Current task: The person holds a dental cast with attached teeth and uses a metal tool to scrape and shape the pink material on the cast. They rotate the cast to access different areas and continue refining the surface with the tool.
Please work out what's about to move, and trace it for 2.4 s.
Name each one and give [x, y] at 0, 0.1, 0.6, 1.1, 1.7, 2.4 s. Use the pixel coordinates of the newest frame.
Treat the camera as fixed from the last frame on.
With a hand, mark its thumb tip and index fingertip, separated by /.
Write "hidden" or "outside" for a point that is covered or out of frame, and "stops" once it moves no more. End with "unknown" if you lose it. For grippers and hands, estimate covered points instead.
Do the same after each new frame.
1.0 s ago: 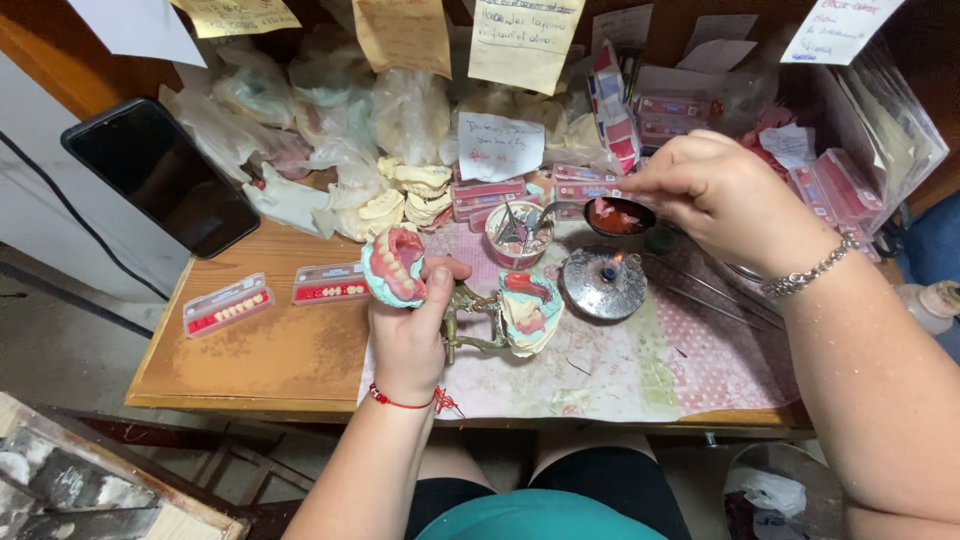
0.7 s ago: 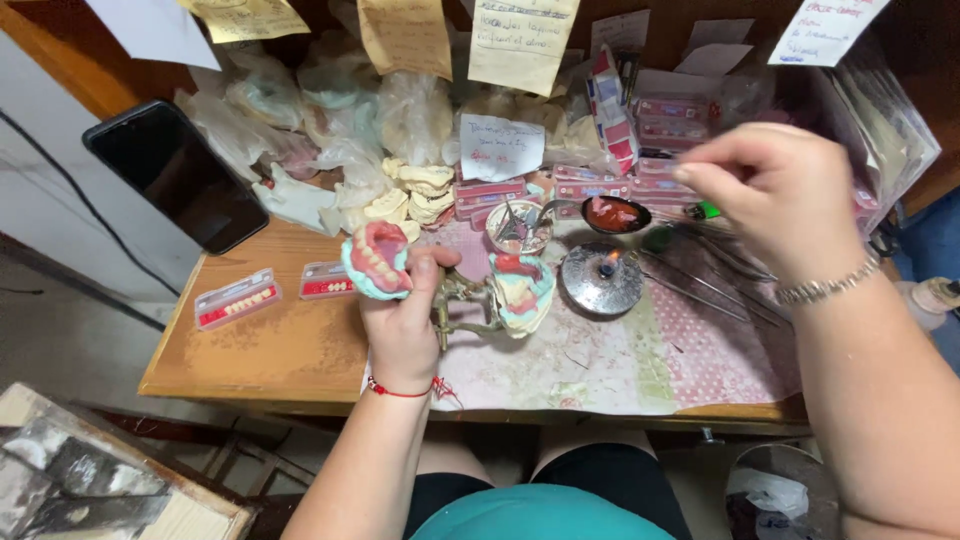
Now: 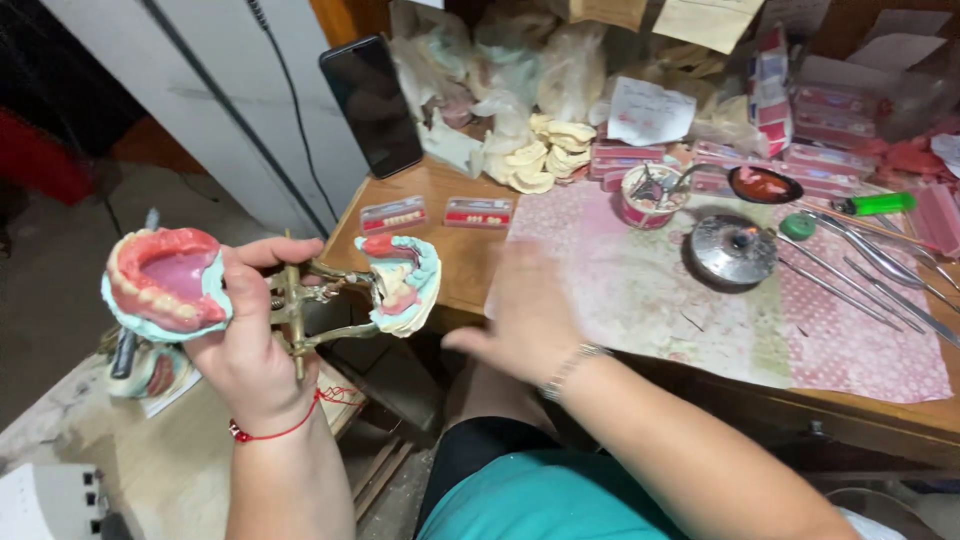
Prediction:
dental casts with pink wax and teeth on a metal articulator: [285, 293] [264, 311] [383, 347] [579, 318] [626, 337] [640, 311]
left hand: [235, 260]/[295, 259] [208, 281]/[278, 270] [349, 322]/[399, 297] [581, 270]/[577, 218] [627, 281]/[643, 273] [559, 287]/[636, 251]
right hand: [442, 343]/[495, 244] [384, 431]/[340, 365] [522, 436]/[519, 291] [610, 442]/[621, 315] [634, 417]/[652, 307] [625, 386]/[667, 301]

